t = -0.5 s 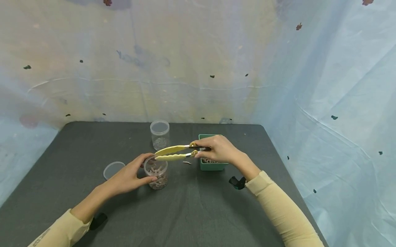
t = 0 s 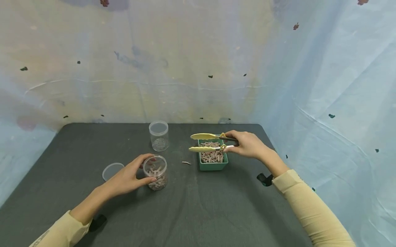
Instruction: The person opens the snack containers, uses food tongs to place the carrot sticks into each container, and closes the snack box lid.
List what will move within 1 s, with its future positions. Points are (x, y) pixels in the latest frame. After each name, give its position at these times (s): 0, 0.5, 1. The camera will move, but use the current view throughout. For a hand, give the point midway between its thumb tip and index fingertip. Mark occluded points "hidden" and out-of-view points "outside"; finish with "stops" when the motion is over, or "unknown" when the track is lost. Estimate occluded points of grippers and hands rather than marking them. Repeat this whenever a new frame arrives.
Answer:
yellow food tongs: (221, 143) (233, 143) (229, 142)
right hand: (222, 144) (233, 142) (229, 143)

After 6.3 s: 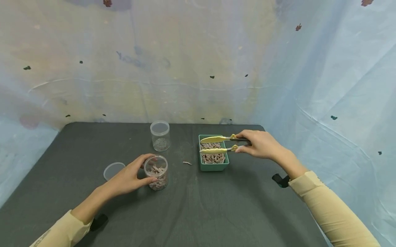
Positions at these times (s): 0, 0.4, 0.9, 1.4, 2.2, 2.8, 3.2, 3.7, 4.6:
yellow food tongs: (231, 143) (239, 145) (232, 146) (232, 148) (236, 149) (239, 148) (240, 148) (241, 146) (239, 141)
bunch of pinkish carrot sticks: hidden hidden hidden (212, 155) (212, 154) (211, 149) (212, 147) (213, 145) (210, 137)
right hand: (234, 146) (240, 147) (234, 148) (235, 152) (238, 153) (242, 151) (243, 152) (245, 151) (242, 145)

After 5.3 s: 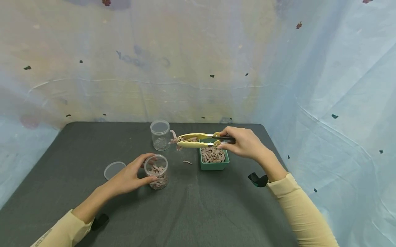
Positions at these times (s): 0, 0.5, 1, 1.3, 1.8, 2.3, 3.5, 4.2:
yellow food tongs: (212, 140) (192, 149) (186, 154) (186, 155) (185, 154) (190, 149) (197, 149) (200, 145)
bunch of pinkish carrot sticks: (181, 140) (159, 153) (153, 158) (154, 159) (157, 167) (157, 167) hidden hidden
right hand: (217, 144) (197, 152) (190, 156) (190, 157) (189, 157) (193, 152) (200, 152) (205, 148)

